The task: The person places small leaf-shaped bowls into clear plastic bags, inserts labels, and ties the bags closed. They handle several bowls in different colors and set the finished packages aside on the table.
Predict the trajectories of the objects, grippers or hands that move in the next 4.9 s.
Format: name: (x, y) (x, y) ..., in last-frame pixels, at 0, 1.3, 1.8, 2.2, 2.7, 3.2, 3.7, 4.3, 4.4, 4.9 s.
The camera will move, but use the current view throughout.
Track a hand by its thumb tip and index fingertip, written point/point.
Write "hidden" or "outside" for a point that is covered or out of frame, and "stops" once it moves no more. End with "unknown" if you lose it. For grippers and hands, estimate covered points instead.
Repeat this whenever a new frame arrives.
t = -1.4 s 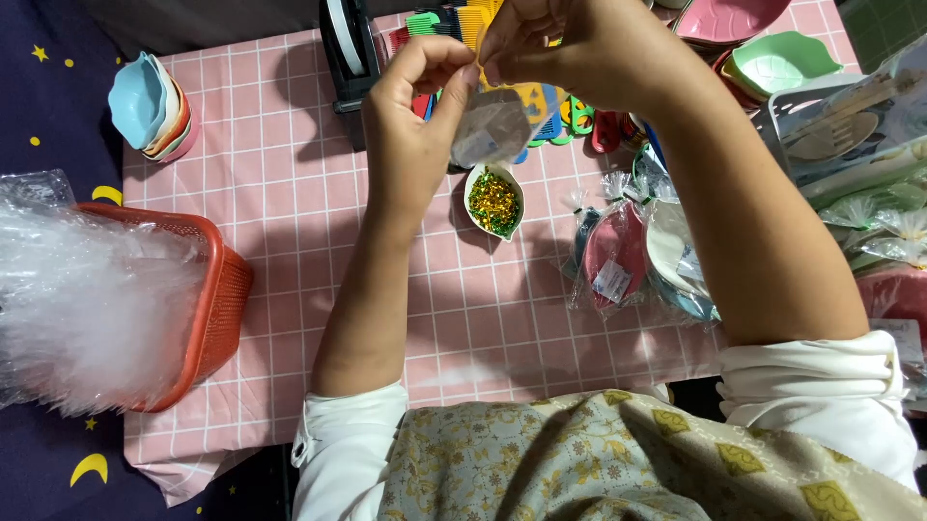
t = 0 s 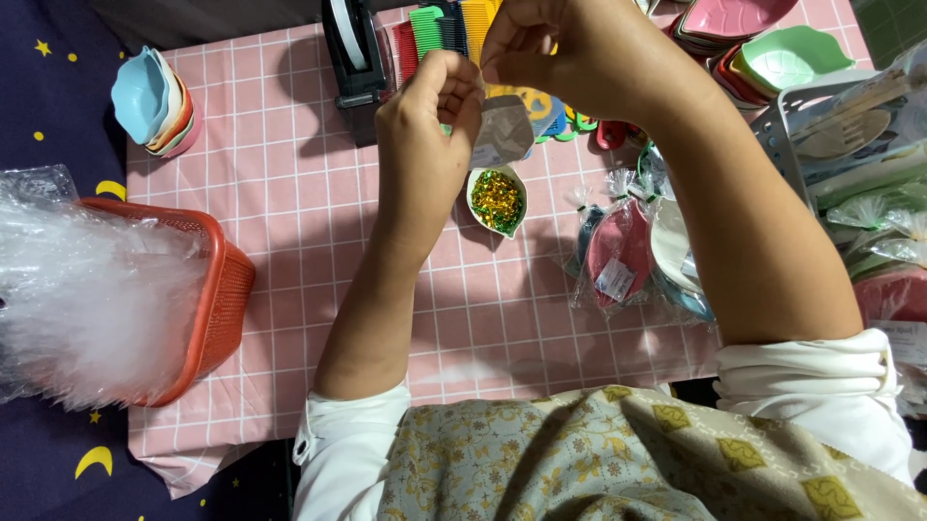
cream leaf-shaped bowl in a clear labeled bag: (498, 130) (508, 127) (492, 149) (505, 141) (512, 146) (504, 142) (511, 163) (507, 164) (507, 164) (518, 164)
left hand: (481, 96)/(478, 84) (429, 57)/(432, 61) (442, 82)/(455, 52) (467, 98)/(466, 52) (483, 86)/(476, 62) (458, 77)/(453, 76) (470, 90)/(470, 84) (472, 100)/(477, 79) (472, 102)/(477, 81) (480, 110)/(481, 88)
right hand: (496, 68)/(485, 71) (488, 52)/(481, 39) (475, 63)/(472, 69) (493, 47)/(484, 42) (492, 54)/(489, 38) (474, 85)/(484, 60) (487, 89)/(483, 71) (497, 86)/(490, 72) (504, 80)/(488, 71) (534, 71)/(521, 46)

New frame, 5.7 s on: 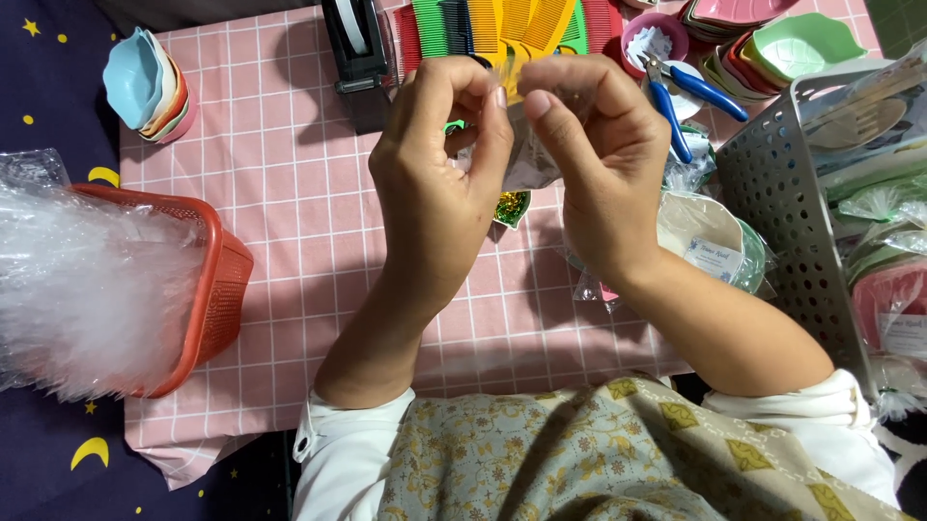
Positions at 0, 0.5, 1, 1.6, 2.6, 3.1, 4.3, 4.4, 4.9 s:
cream leaf-shaped bowl in a clear labeled bag: (527, 156) (528, 163) (535, 164) (548, 162) (543, 160) (531, 164) (551, 153) (546, 155) (537, 158)
left hand: (490, 99)/(490, 95) (502, 94)/(497, 94) (507, 102)/(503, 102) (525, 119)/(517, 97) (530, 111)/(518, 97) (506, 104)/(501, 121) (542, 120)/(524, 104) (534, 116)/(525, 103) (513, 112)/(509, 123)
right hand: (535, 96)/(531, 79) (527, 109)/(519, 92) (538, 106)/(533, 92) (553, 101)/(544, 76) (554, 101)/(525, 90) (542, 118)/(532, 113) (573, 103)/(533, 98) (575, 106)/(531, 99) (557, 115)/(547, 86)

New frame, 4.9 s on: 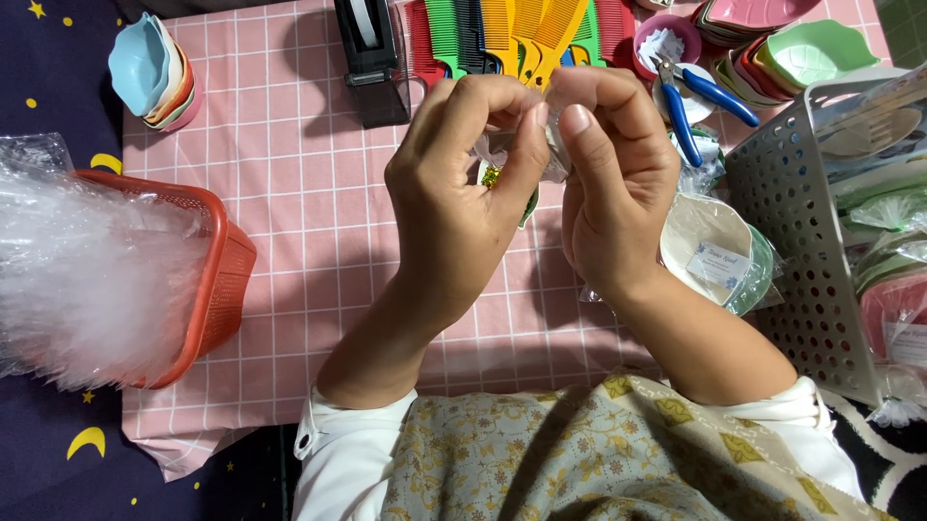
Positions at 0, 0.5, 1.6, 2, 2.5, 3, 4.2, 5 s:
cream leaf-shaped bowl in a clear labeled bag: (555, 156) hidden (549, 139) (528, 143) (558, 135) hidden (566, 221) (493, 173)
left hand: (533, 109)/(528, 119) (532, 99)/(535, 90) (535, 102)/(539, 90) (546, 124)/(546, 103) (543, 112)/(544, 112) (529, 100)/(528, 115) (554, 151)/(615, 120) (490, 83)/(528, 99)
right hand: (577, 113)/(566, 83) (553, 110)/(548, 108) (562, 107)/(549, 116) (571, 103)/(567, 99) (580, 97)/(553, 98) (554, 112)/(558, 120) (584, 136)/(585, 130) (551, 39)/(573, 41)

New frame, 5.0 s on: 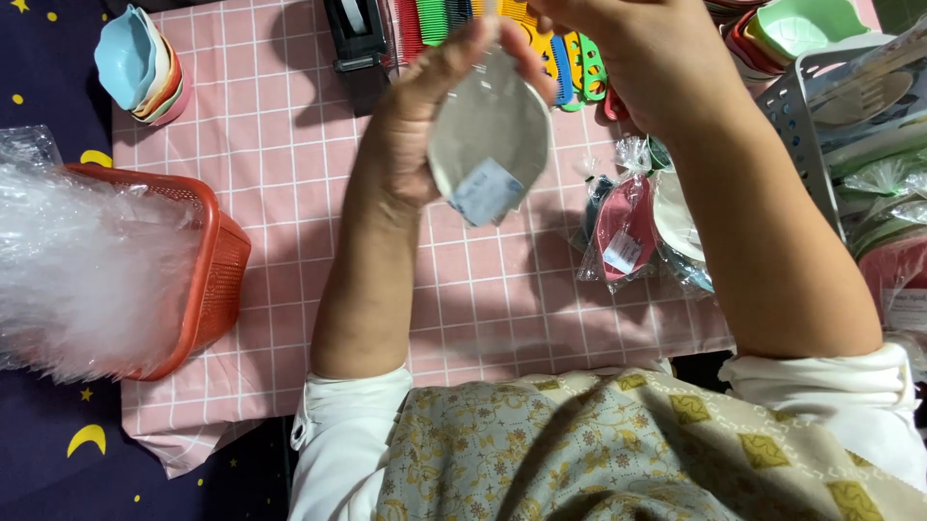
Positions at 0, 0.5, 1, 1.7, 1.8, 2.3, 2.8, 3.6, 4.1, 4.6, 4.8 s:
cream leaf-shaped bowl in a clear labeled bag: (490, 137) (448, 113) (444, 114) (441, 117) (443, 118) (440, 119) (442, 120) (439, 121) stops
left hand: (484, 39)/(522, 61) outside/(453, 19) (404, 0)/(450, 18) outside/(452, 21) outside/(454, 23) (399, 1)/(452, 23) (402, 5)/(465, 38) (397, 12)/(461, 35) (398, 11)/(461, 40) (391, 13)/(462, 42) (388, 16)/(460, 43)
right hand: (544, 6)/(566, 7) (533, 132)/(516, 136) (541, 128)/(525, 131) (572, 150)/(557, 149) (544, 142)/(525, 140) (513, 130)/(493, 127) (531, 119)/(535, 124) (508, 124)/(501, 120) (535, 142)/(546, 133) (533, 149)/(552, 140) (546, 155)/(557, 150)

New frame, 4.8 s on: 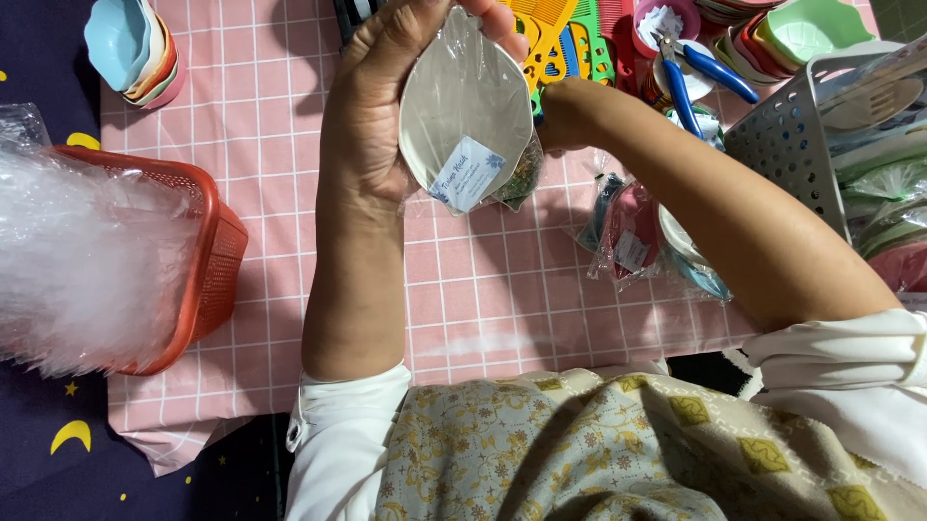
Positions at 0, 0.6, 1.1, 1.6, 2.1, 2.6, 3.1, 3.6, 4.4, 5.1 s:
cream leaf-shaped bowl in a clear labeled bag: (465, 113) (470, 113) (473, 106) (470, 107) (468, 106) (471, 107) (474, 108) (478, 106) (508, 118) (531, 137)
green metallic twist tie: hidden hidden hidden hidden hidden hidden hidden hidden (561, 61) (617, 54)
left hand: outside/(493, 31) outside/(500, 29) outside/(495, 25) outside/(492, 21) outside/(492, 24) outside/(492, 26) outside/(497, 26) outside/(504, 30) (541, 57)/(562, 76) (542, 37)/(566, 55)
right hand: (551, 153)/(562, 149) (550, 152)/(556, 146) (512, 120)/(509, 111) (520, 123)/(515, 115) (555, 149)/(550, 145) (557, 163)/(551, 160) (498, 140)/(490, 139) (510, 135)/(508, 125) (579, 61)/(564, 71) (604, 68)/(613, 60)

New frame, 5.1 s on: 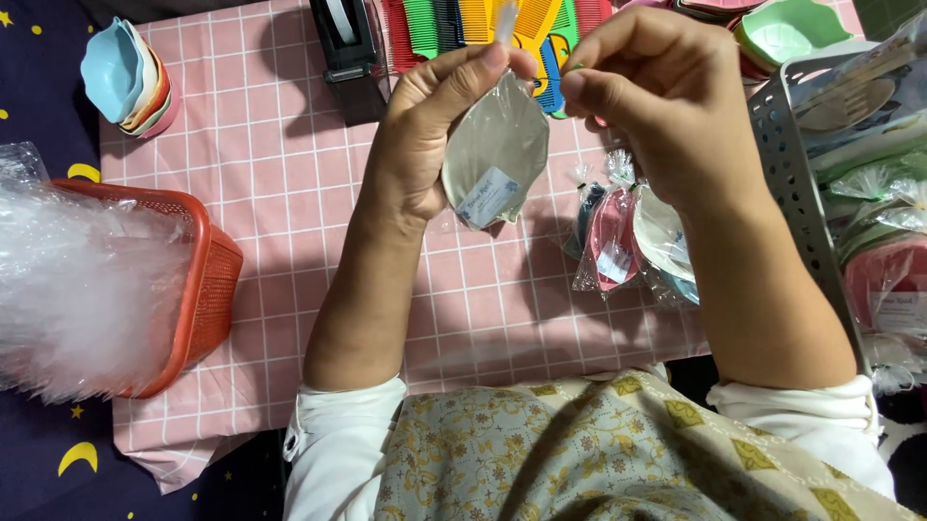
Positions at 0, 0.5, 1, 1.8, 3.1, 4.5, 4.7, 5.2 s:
cream leaf-shaped bowl in a clear labeled bag: (495, 152) (517, 146) (509, 140) (567, 201) (576, 205) (565, 200) (563, 201) (562, 212)
green metallic twist tie: (575, 68) (584, 91) (586, 83) (569, 122) (598, 132) (596, 132) (597, 128) (605, 145)
left hand: (497, 57)/(525, 71) (551, 104)/(575, 96) (562, 100)/(572, 95) (561, 109)/(587, 100) (585, 146)/(590, 129) (601, 150)/(599, 119) (591, 150)/(598, 116) (597, 160)/(592, 144)
right hand: (563, 82)/(572, 73) (598, 86)/(598, 89) (605, 73)/(609, 96) (598, 113)/(607, 125) (614, 135)/(602, 137) (609, 131)/(610, 133) (631, 125)/(617, 122) (619, 132)/(630, 139)

